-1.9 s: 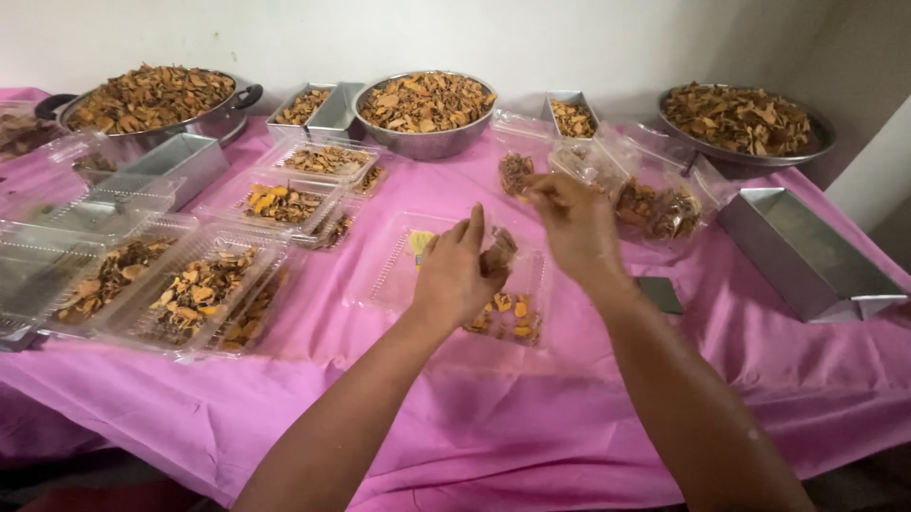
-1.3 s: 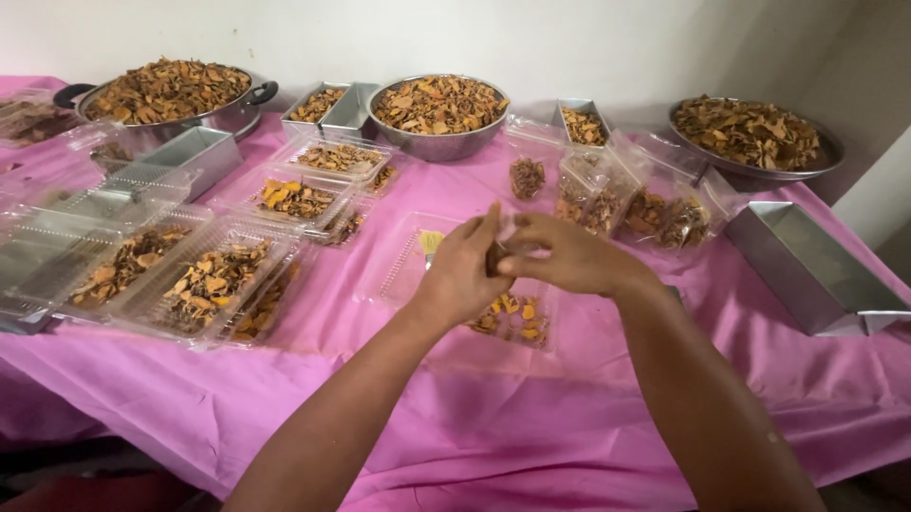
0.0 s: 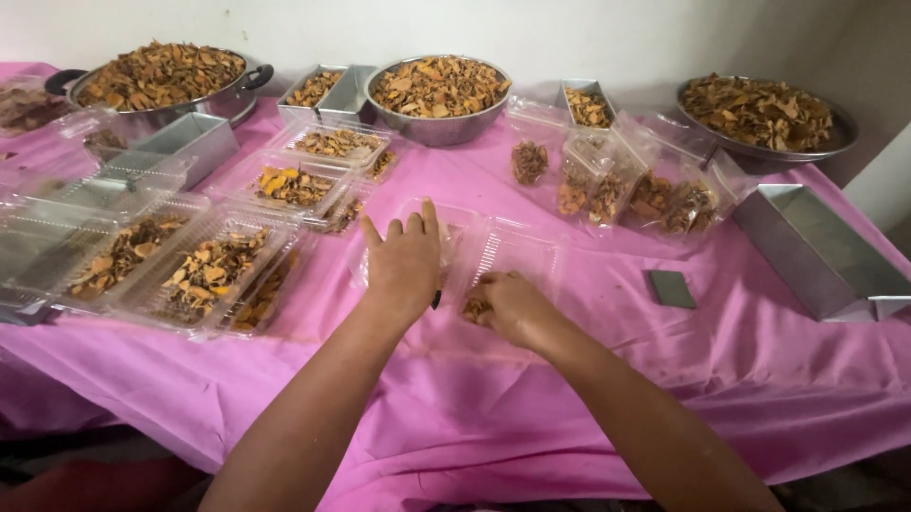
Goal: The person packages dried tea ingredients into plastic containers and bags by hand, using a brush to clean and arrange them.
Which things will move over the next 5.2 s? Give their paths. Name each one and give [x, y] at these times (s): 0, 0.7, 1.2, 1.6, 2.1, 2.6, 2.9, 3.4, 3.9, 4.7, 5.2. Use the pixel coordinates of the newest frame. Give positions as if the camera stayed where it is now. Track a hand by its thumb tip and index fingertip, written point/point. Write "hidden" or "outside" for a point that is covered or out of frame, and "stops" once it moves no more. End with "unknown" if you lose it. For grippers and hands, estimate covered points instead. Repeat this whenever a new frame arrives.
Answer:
small clear zip bag of dried tea: [444, 249] [483, 248] [492, 236] [490, 235] [506, 248] [503, 241] [483, 238] [453, 247] [457, 243] stops
left hand: [416, 254]/[425, 204] [471, 272]/[467, 204] [508, 262]/[479, 193] [505, 255]/[480, 185] [515, 271]/[492, 185] [506, 269]/[493, 204] [472, 254]/[471, 195] [438, 257]/[439, 211] [444, 261]/[444, 209] [449, 264]/[441, 200] [449, 253]/[445, 203]
right hand: [474, 322]/[465, 300] [500, 246]/[490, 231] [500, 208]/[491, 178] [504, 246]/[504, 219] [492, 260]/[501, 265] [505, 238]/[515, 250] [521, 241]/[512, 220] [541, 320]/[533, 314] [477, 312]/[470, 300] [490, 296]/[480, 291] [493, 298]/[488, 298]

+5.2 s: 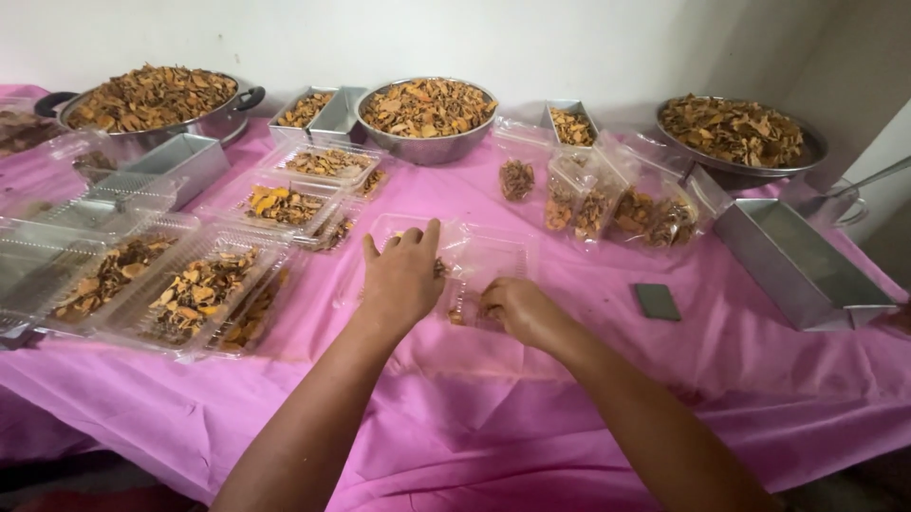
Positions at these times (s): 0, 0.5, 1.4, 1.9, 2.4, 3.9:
small clear zip bag of dried tea: [447, 259] [454, 258] [464, 251] [463, 243] [443, 248] [470, 254]
left hand: [439, 272]/[434, 223] [444, 274]/[438, 223] [468, 273]/[453, 220] [480, 266]/[465, 212] [442, 260]/[434, 209] [469, 275]/[458, 219]
right hand: [484, 315]/[479, 316] [490, 256]/[486, 235] [487, 217]/[479, 213] [469, 239]/[463, 199] [480, 318]/[470, 309] [482, 226]/[476, 220]

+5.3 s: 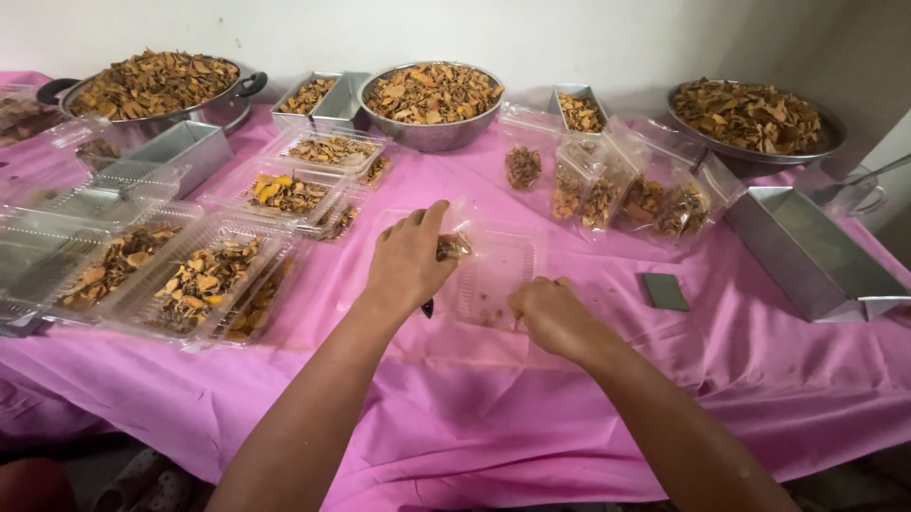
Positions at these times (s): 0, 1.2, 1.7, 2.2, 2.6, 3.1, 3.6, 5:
small clear zip bag of dried tea: [454, 243] [470, 243] [470, 235] [468, 233] [486, 240] [491, 255] [489, 266] [520, 286]
left hand: [450, 259]/[445, 203] [474, 266]/[460, 207] [483, 256]/[460, 200] [484, 259]/[459, 199] [503, 268]/[479, 214] [518, 259]/[495, 198] [487, 218]/[489, 209] [508, 245]/[504, 227]
right hand: [520, 324]/[522, 323] [516, 216]/[514, 195] [525, 241]/[514, 232] [526, 312]/[518, 311] [488, 257]/[491, 235] [516, 249]/[509, 231] [511, 261]/[511, 250] [526, 261]/[529, 251]

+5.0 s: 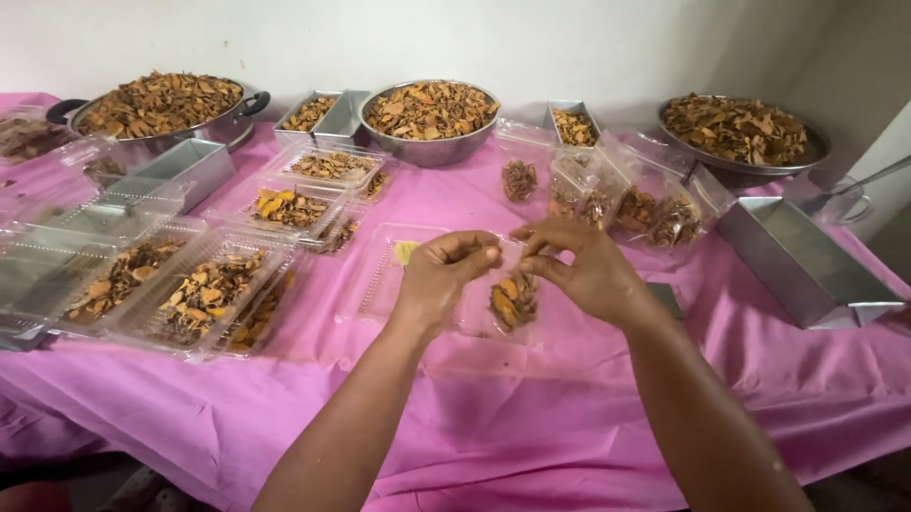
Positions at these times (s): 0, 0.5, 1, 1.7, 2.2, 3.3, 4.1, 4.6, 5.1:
small clear zip bag of dried tea: [512, 293] [522, 321] [523, 357] [516, 362] [518, 376] [533, 322] [632, 204] [617, 219] [617, 219]
left hand: [500, 254]/[496, 237] [510, 278]/[502, 265] [522, 321]/[516, 300] [510, 329]/[510, 321] [512, 339]/[514, 332] [495, 346]/[498, 329] [403, 401]/[424, 392] [380, 345]/[391, 329] [402, 338]/[426, 324]
right hand: [517, 269]/[520, 259] [531, 277]/[538, 234] [510, 317]/[513, 306] [539, 325]/[538, 314] [557, 336]/[552, 333] [557, 346]/[554, 334] [636, 242]/[629, 244] [579, 242]/[601, 225] [431, 289]/[419, 266]

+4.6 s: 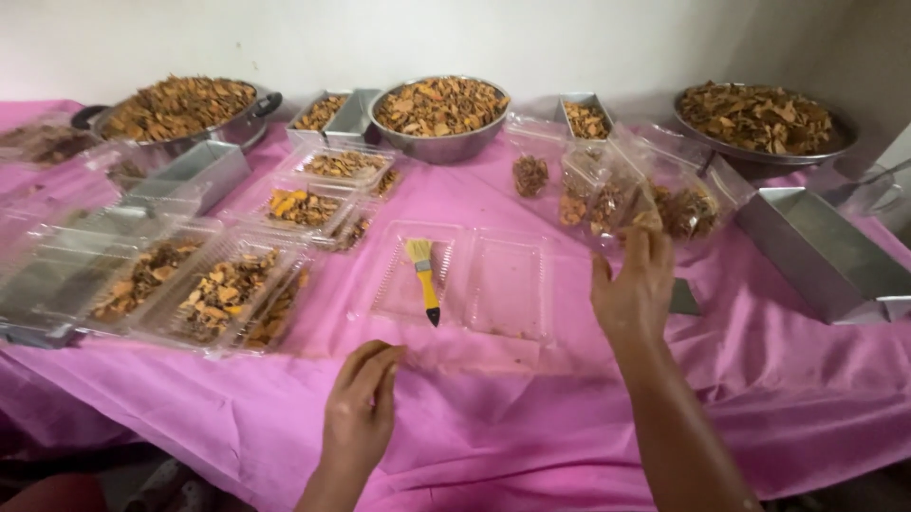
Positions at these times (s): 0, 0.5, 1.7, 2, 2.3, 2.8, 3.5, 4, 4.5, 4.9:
clear plastic clamshell container: [460, 280] [460, 280] [451, 278] [367, 195] [39, 205] [39, 249] [40, 273] stops
yellow-handled brush: [426, 280] [426, 280] [592, 288] [592, 288] [591, 291] [592, 302] [585, 303] [587, 298] [583, 302] [589, 298]
clear clamshell container with dried tea and orange slices: [323, 188] [323, 188] [323, 188] [323, 188] [323, 188] [323, 188] [323, 188] [323, 188] [327, 199] [385, 222]
left hand: [392, 367]/[403, 350] [414, 357]/[439, 344] [448, 316]/[455, 308] [382, 225]/[399, 212] [101, 225]/[76, 186] [123, 247]/[112, 260] [251, 336]/[228, 301] [353, 246]/[338, 213] [362, 229]/[365, 207] [416, 269]/[427, 249]
right hand: [599, 255]/[622, 237] [443, 306]/[431, 281] [640, 325]/[641, 320] [642, 323]/[645, 319] [640, 328]/[643, 321] [640, 330]/[646, 321] [637, 329]/[641, 324] [638, 326]/[643, 320] [627, 325]/[626, 325] [634, 329]/[635, 326]

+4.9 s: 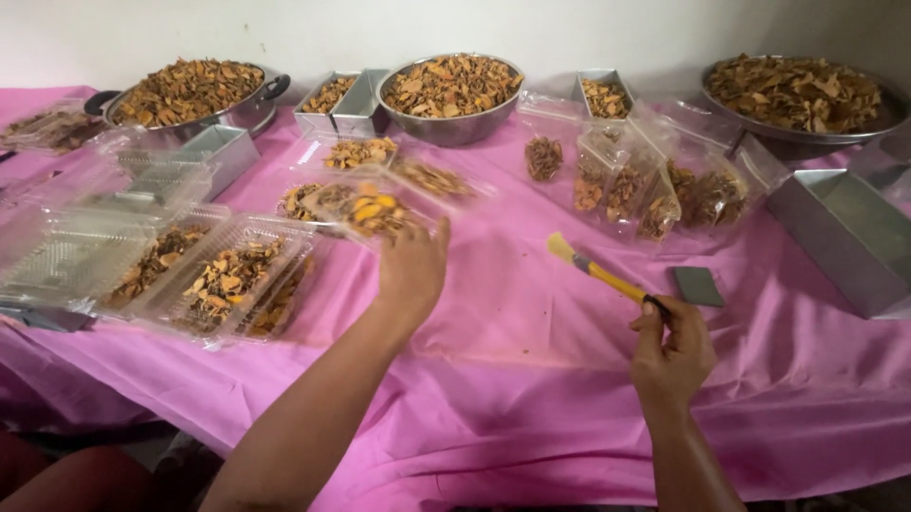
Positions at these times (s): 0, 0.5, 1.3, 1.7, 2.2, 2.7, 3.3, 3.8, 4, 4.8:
yellow-handled brush: [605, 274] [660, 327] [575, 262] [572, 273] [584, 273] [623, 320] [607, 328] [604, 308] [606, 331] [608, 339]
clear clamshell container with dried tea and orange slices: [399, 196] [477, 271] [480, 308] [477, 314] [473, 313] [474, 322] [476, 320] [471, 320] [471, 320] [481, 320]
left hand: [430, 245]/[441, 225] [419, 358]/[461, 315] [478, 395]/[516, 370] [476, 393]/[514, 368] [477, 394]/[513, 369] [480, 391]/[507, 372] [485, 388]/[505, 379] [481, 388]/[503, 381] [485, 388]/[501, 380] [497, 388]/[496, 378]
right hand: [651, 305]/[652, 303] [731, 354]/[734, 356] [606, 267]/[591, 253] [614, 271]/[600, 262] [623, 274]/[609, 263] [698, 326]/[680, 312] [686, 302]/[666, 302] [669, 312]/[657, 300] [671, 326]/[656, 318] [675, 354]/[662, 337]

